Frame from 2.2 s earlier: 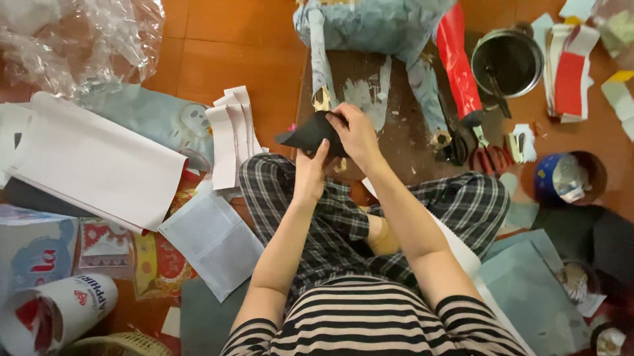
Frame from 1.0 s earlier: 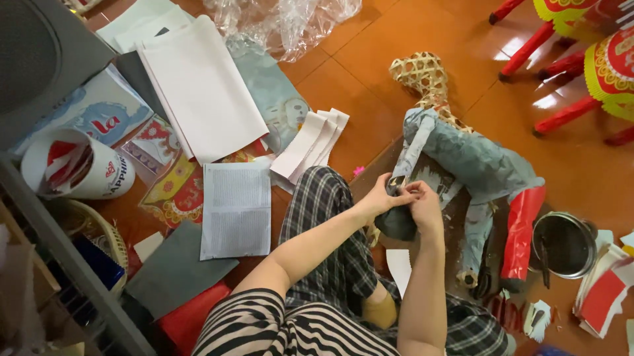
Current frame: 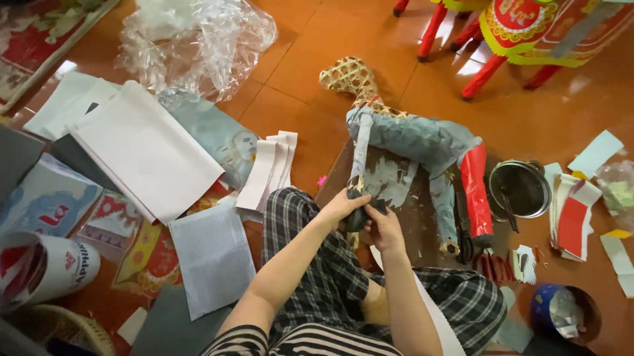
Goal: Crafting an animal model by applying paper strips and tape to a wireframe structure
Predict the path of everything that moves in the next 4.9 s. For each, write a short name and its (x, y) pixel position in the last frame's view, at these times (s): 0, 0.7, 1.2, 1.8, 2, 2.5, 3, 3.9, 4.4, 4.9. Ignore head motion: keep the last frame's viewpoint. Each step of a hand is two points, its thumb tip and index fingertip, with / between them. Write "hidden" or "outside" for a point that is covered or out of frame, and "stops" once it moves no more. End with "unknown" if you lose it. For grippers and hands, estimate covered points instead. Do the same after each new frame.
black paper sheet: (358, 214) (354, 215) (353, 218) (354, 207) (356, 205) (361, 204) (358, 209) (388, 217) (380, 202) (380, 202)
red paper strip with white back: (436, 316) (436, 316) (436, 316) (436, 316) (436, 316) (436, 316) (436, 316) outside (447, 342) (540, 225)
left hand: (376, 197)/(363, 198) (376, 191)/(362, 192) (374, 193)/(362, 193) (372, 189)/(366, 179) (372, 189)/(366, 181) (371, 174)/(368, 181) (357, 181)/(356, 190) (328, 175)/(346, 190) (321, 177)/(329, 179) (339, 174)/(345, 173)
right hand: (365, 202)/(372, 206) (367, 201)/(369, 201) (365, 206)/(364, 199) (383, 226)/(380, 220) (378, 228)/(375, 223) (373, 240)/(371, 231) (376, 272)/(375, 250) (373, 277)/(389, 278) (402, 260)/(401, 267) (559, 227)/(561, 220)

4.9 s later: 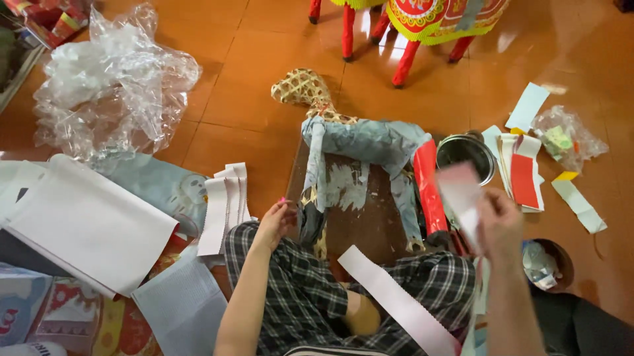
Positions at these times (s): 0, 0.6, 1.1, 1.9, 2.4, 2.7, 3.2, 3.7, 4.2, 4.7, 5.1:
red paper strip with white back: (464, 203) (492, 230) (463, 211) (309, 230) (333, 240) (339, 235) (346, 231) (346, 242) (354, 253) (362, 247) (290, 231)
left hand: (285, 204)/(291, 202) (292, 206)/(295, 202) (292, 209)/(296, 204) (289, 231)/(298, 234) (300, 235)/(301, 238) (300, 242)/(300, 245) (310, 233)/(308, 224) (328, 245)/(312, 231) (313, 235)/(317, 236) (304, 236)/(304, 223) (291, 251)/(299, 261)
right hand: (479, 199)/(480, 193) (435, 172)/(444, 167) (450, 181)/(444, 181) (315, 248)/(308, 228) (343, 249)/(344, 264) (339, 240)/(342, 245) (332, 241)/(337, 237) (332, 243)/(332, 258) (319, 230)/(326, 235) stops

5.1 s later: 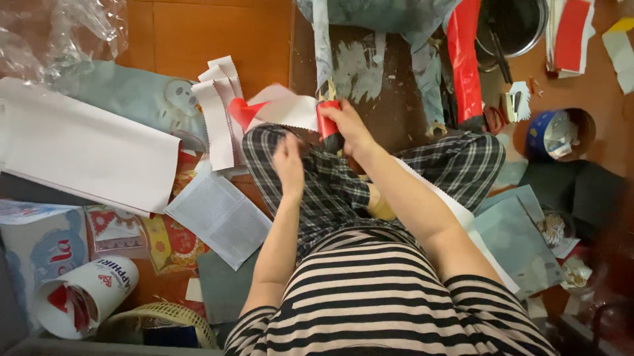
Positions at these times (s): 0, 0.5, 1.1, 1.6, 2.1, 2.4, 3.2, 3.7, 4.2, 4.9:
red paper strip with white back: (287, 111) (259, 101) (358, 94) (384, 102) (294, 79) (320, 67) (357, 85) (288, 83) (316, 70) (316, 91)
left hand: (293, 136)/(304, 144) (257, 81)/(252, 83) (330, 107)/(315, 105) (333, 119)/(304, 98) (283, 66)/(247, 41) (358, 103)/(365, 61) (329, 112)/(307, 92) (291, 80)/(255, 50) (321, 88)/(294, 74) (330, 102)/(306, 77)
right hand: (319, 108)/(327, 103) (296, 118)/(319, 90) (331, 103)/(334, 118) (316, 95)/(309, 107) (317, 89)/(315, 87) (317, 96)/(326, 96) (319, 93)/(320, 97) (310, 77)/(303, 92) (325, 80)/(325, 82) (302, 75)/(304, 88)

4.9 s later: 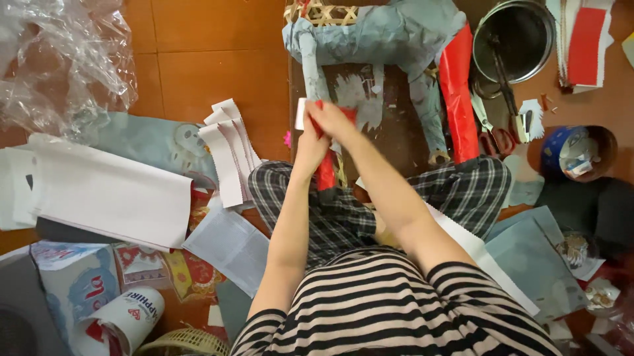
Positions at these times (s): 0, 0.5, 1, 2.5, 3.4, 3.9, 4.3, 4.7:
red paper strip with white back: (319, 121) (274, 52) (326, 64) (270, 253) (260, 269) (278, 208) (283, 211) (288, 213)
thin glue stick: hidden hidden hidden hidden hidden hidden (334, 108) (347, 108)
left hand: (333, 131)/(309, 108) (301, 76)/(276, 34) (322, 95)/(304, 84) (300, 71)/(299, 56) (300, 71)/(297, 51) (306, 86)/(301, 59) (318, 94)/(305, 58) (316, 93)/(302, 55)
right hand: (305, 107)/(309, 118) (302, 112)/(314, 79) (325, 87)/(329, 99) (526, 66)/(526, 65) (485, 99)/(481, 97) (460, 108)/(463, 95) (360, 128)/(353, 122) (369, 120)/(360, 112)

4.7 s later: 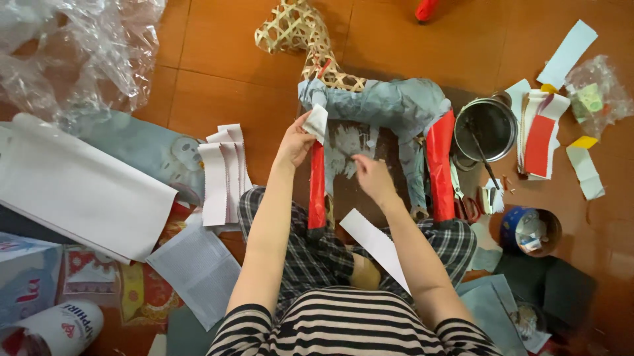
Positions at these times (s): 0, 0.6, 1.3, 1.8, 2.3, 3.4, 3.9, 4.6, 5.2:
paper-covered woven animal model: (374, 106) (374, 106) (374, 106) (374, 106) (370, 116) (338, 59) (314, 92) (319, 98) (301, 96)
red paper strip with white back: (317, 163) (303, 186) (316, 162) (309, 195) (364, 179) stops
left hand: (317, 139)/(312, 110) (321, 131)/(313, 105) (318, 128)/(312, 113) (318, 134)/(309, 126) (298, 175)/(284, 163) (273, 186)/(308, 180) (336, 177)/(324, 156) (310, 186)/(315, 185) (320, 200)/(321, 199)
right hand: (358, 165)/(351, 158) (447, 149)/(450, 138) (330, 136)/(334, 138) (325, 129)/(323, 128) (316, 123)/(315, 119) (388, 200)/(362, 184) (346, 213)/(348, 203) (357, 213)/(356, 206) (356, 212)/(354, 206)

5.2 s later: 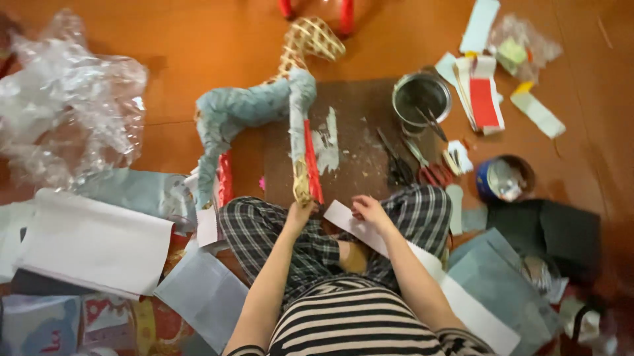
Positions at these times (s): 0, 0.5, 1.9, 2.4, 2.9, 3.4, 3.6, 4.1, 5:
paper-covered woven animal model: (258, 104) (274, 109) stops
black paper sheet: (570, 237) (570, 237) (570, 237) (558, 215) (468, 215) (362, 214) (349, 220) (331, 215) (348, 208)
left hand: (315, 201)/(317, 199) (329, 207)/(331, 202) (320, 216)/(321, 210) (331, 202)/(332, 198) (354, 213)/(354, 202) (354, 219)/(353, 214) (328, 222)/(331, 224) (312, 219)/(327, 220) (336, 216)/(333, 215)
right hand: (353, 203)/(351, 199) (351, 198)/(351, 190) (563, 254)/(556, 256) (518, 206)/(530, 234) unknown

